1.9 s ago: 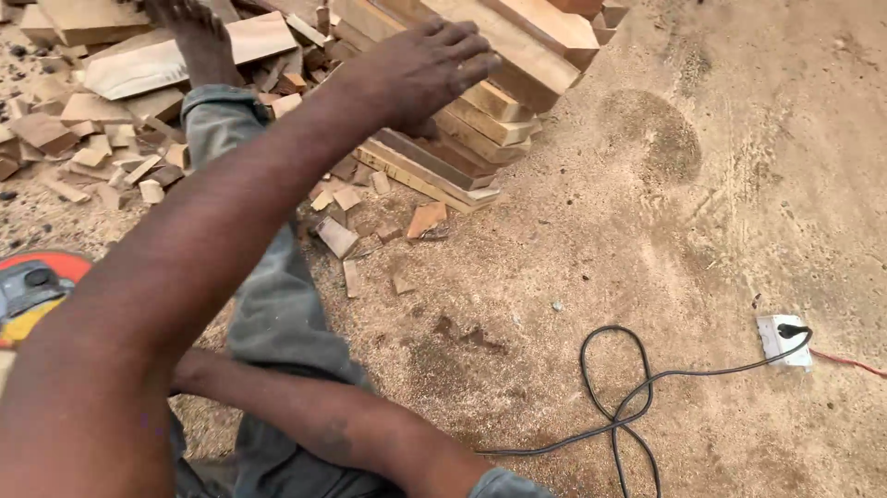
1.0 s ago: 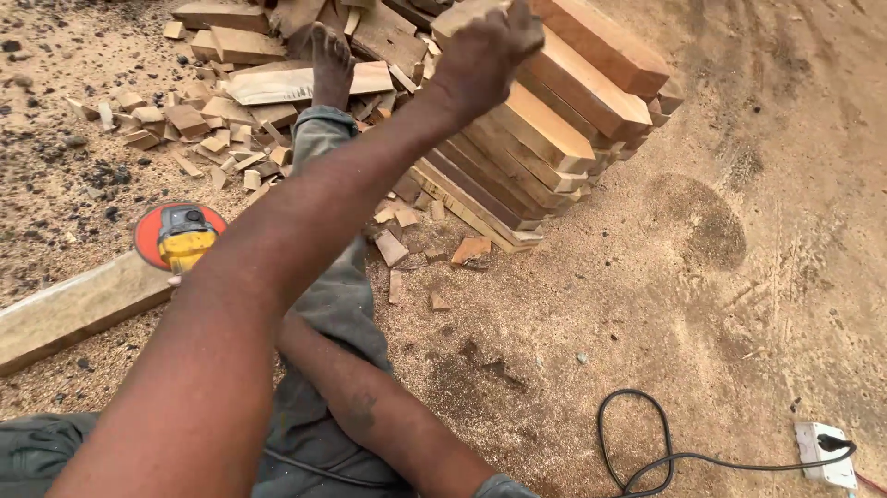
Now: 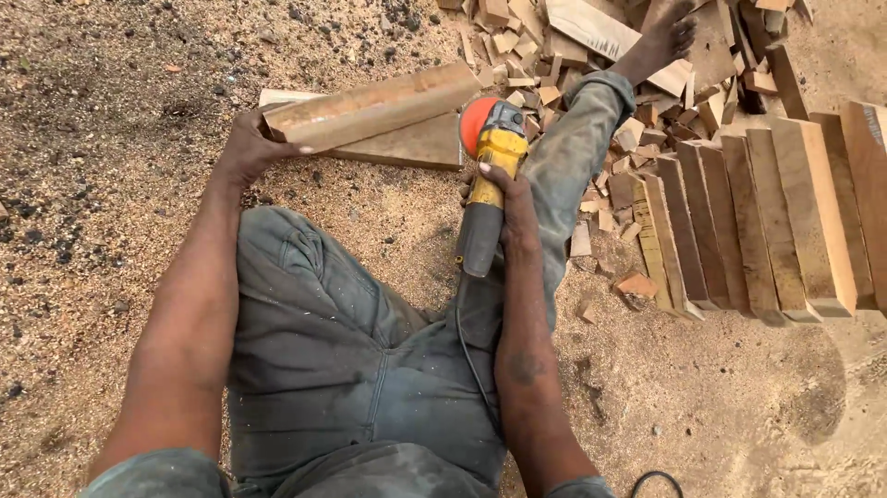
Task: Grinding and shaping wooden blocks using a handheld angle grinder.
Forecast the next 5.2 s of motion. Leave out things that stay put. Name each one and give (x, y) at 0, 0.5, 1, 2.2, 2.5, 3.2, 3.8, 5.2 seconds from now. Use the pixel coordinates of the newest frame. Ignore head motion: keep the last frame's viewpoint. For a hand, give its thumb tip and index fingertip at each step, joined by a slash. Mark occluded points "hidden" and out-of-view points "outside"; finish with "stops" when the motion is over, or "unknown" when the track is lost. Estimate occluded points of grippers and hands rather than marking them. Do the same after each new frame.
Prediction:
yellow angle grinder with orange disc: (495, 169) (405, 157) (331, 162) (487, 148) (454, 146) (484, 143) (352, 162) (512, 162)
pointed wooden block with pinkish side: (371, 108) (376, 121) (380, 122) (378, 121) (370, 123) (375, 124) (383, 123) (388, 111)
left hand: (310, 152)/(299, 114) (322, 165)/(301, 113) (321, 158)/(305, 109) (312, 163)/(287, 100) (311, 162)/(286, 101) (313, 167)/(293, 114) (315, 162)/(297, 114) (352, 152)/(342, 91)
right hand: (488, 165)/(480, 163) (393, 157)/(392, 157) (316, 168)/(319, 158) (472, 139)/(467, 146) (444, 138)/(439, 145) (473, 132)/(471, 134) (337, 166)/(341, 162) (505, 162)/(498, 161)

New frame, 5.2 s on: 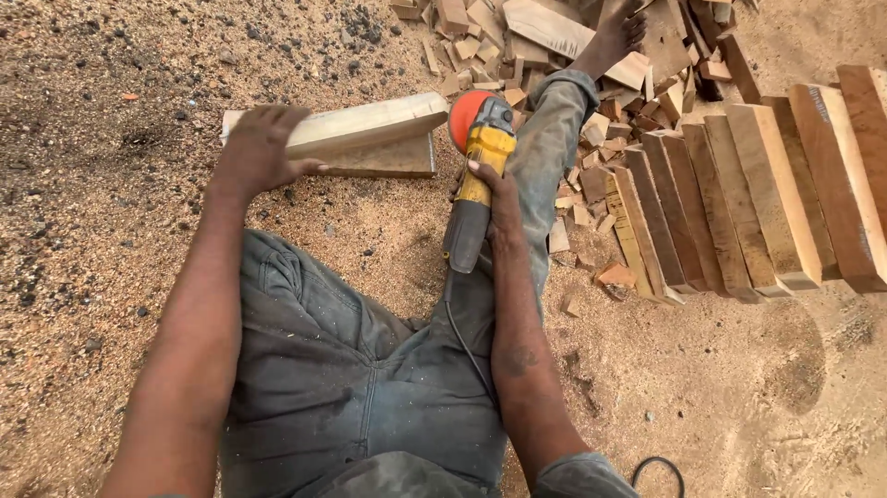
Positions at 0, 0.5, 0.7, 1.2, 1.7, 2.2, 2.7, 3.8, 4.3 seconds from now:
yellow angle grinder with orange disc: (482, 166) (486, 165) (486, 163) (471, 172) (314, 182) (340, 179) (414, 164) (468, 165) (385, 170)
pointed wooden block with pinkish side: (353, 125) (342, 132) (340, 131) (348, 129) (356, 137) (367, 135) (343, 137) (313, 147) (316, 149)
left hand: (321, 168)/(305, 107) (333, 168)/(322, 116) (309, 169)/(321, 111) (285, 173)/(273, 129) (283, 177)/(264, 135) (285, 177)/(266, 138) (277, 176)/(259, 137) (210, 147)/(220, 164) (194, 135)/(204, 162)
right hand: (474, 167)/(468, 166) (479, 162)/(470, 158) (478, 165)/(468, 161) (462, 169)/(454, 165) (298, 189)/(304, 181) (323, 185)/(328, 178) (399, 164)/(397, 163) (460, 160)/(456, 155) (371, 169)/(370, 166)

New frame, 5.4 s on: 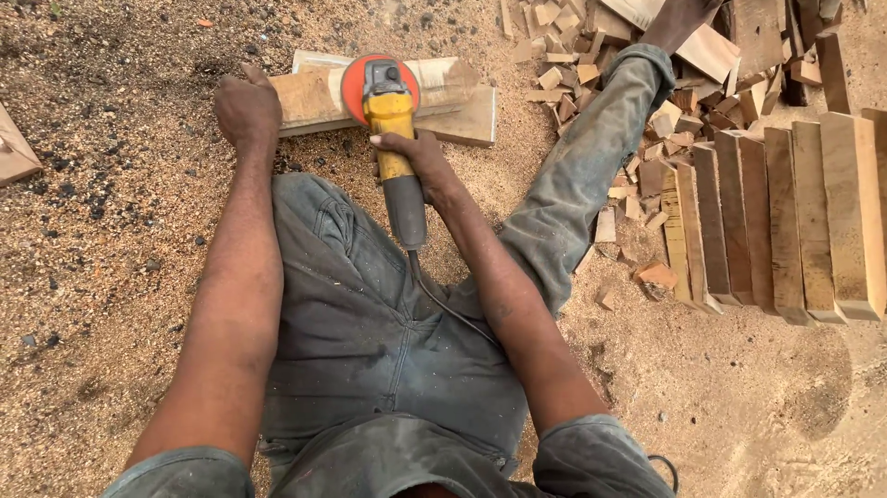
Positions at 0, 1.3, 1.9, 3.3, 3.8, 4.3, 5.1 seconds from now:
yellow angle grinder with orange disc: (392, 136) (492, 130) (443, 112) (564, 148) (533, 150) (458, 127) (491, 142)
pointed wooden block with pinkish side: (363, 94) (379, 92) (366, 95) (436, 101) (397, 98) (395, 99) (390, 98)
left hand: (247, 63)/(250, 91) (253, 63)/(260, 94) (253, 60)/(260, 90) (414, 133)/(408, 65) (356, 138)/(346, 60) (345, 138)/(333, 62) (345, 137)/(330, 63)
right hand: (382, 136)/(383, 136) (478, 122)/(472, 125) (429, 110)/(426, 112) (562, 141)/(548, 137) (526, 142)/(519, 141) (449, 120)/(446, 116) (481, 136)/(475, 139)

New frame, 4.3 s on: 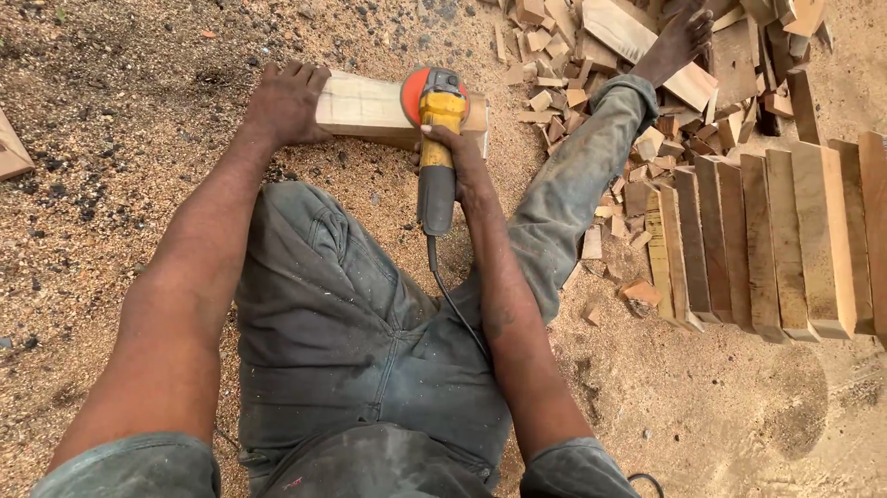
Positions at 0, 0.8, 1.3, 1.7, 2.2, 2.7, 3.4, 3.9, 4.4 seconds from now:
yellow angle grinder with orange disc: (439, 136) (472, 150) (450, 156) (477, 152) (459, 129) (493, 150) (505, 152) (515, 152) (446, 176)
pointed wooden block with pinkish side: (381, 108) (376, 107) (379, 109) (380, 109) (377, 108) (384, 96) (305, 73) outside hidden
left hand: (331, 145)/(321, 70) (331, 144)/(318, 72) (330, 143)/(319, 72) (328, 143)/(317, 72) (329, 141)/(321, 70) (332, 139)/(313, 69) (258, 106)/(248, 99) outside (680, 196)/(736, 169)
right hand: (430, 128)/(429, 125) (461, 144)/(457, 148) (439, 152)/(438, 152) (465, 146)/(461, 147) (447, 119)/(443, 121) (485, 142)/(479, 144) (499, 147)/(488, 146) (506, 147)/(496, 138) (447, 157)/(450, 140)

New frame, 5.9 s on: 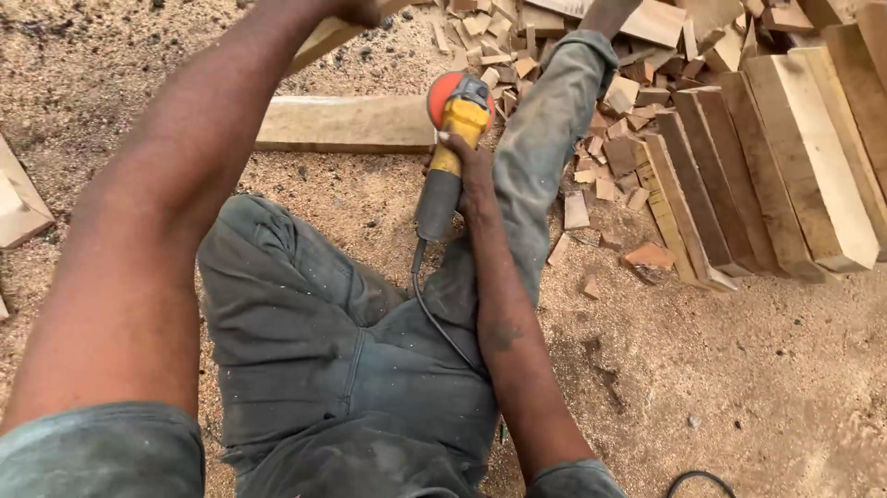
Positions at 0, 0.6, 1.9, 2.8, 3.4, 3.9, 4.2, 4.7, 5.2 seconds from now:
yellow angle grinder with orange disc: (456, 142) (447, 147) (351, 159) (468, 160) (393, 156) (385, 148) (408, 146) (414, 150) (375, 176)
pointed pale tan wooden block: hidden (349, 127) (352, 137) (349, 140) (334, 154) (338, 153) (345, 153) stops
right hand: (445, 136)/(441, 137) (434, 145)/(428, 147) (333, 159)/(342, 160) (455, 154)/(454, 158) (377, 157)/(382, 155) (370, 148)/(374, 153) (393, 144)/(396, 147) (396, 149)/(400, 153) (361, 178)/(369, 177)

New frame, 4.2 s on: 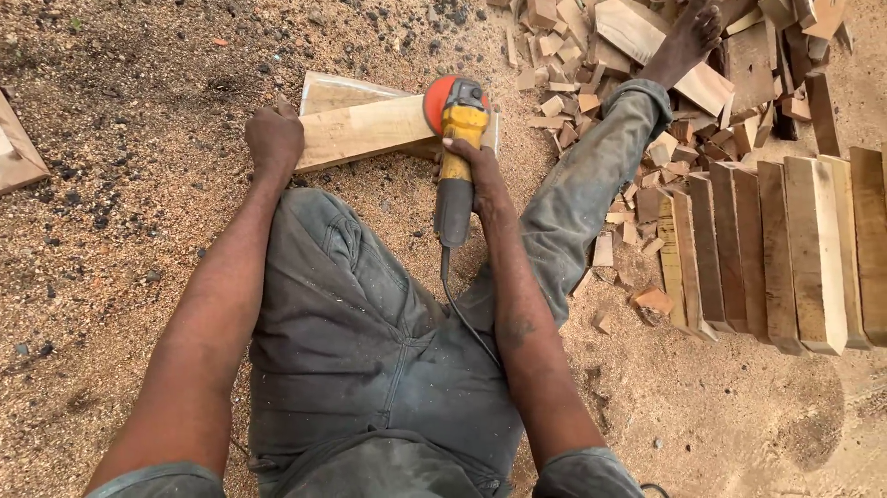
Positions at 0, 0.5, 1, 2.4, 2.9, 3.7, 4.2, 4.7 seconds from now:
yellow angle grinder with orange disc: (460, 145) (465, 149) (420, 169) (511, 150) (527, 167) (480, 142) (490, 134) (475, 149)
pointed pale tan wooden block: (374, 130) (377, 125) (373, 126) (378, 107) (396, 117) (401, 114) (398, 112) (394, 112)
left hand: (283, 99)/(290, 130) (281, 99)/(291, 124) (284, 98)/(293, 122) (275, 94)/(284, 113) (382, 160)/(370, 118) (366, 151)/(340, 85) stops
right hand: (447, 141)/(444, 142) (449, 146)/(447, 148) (408, 171)/(410, 168) (502, 144)/(493, 142) (518, 163)/(507, 157) (471, 137)/(465, 141) (479, 126)/(474, 128) (465, 143)/(460, 147)

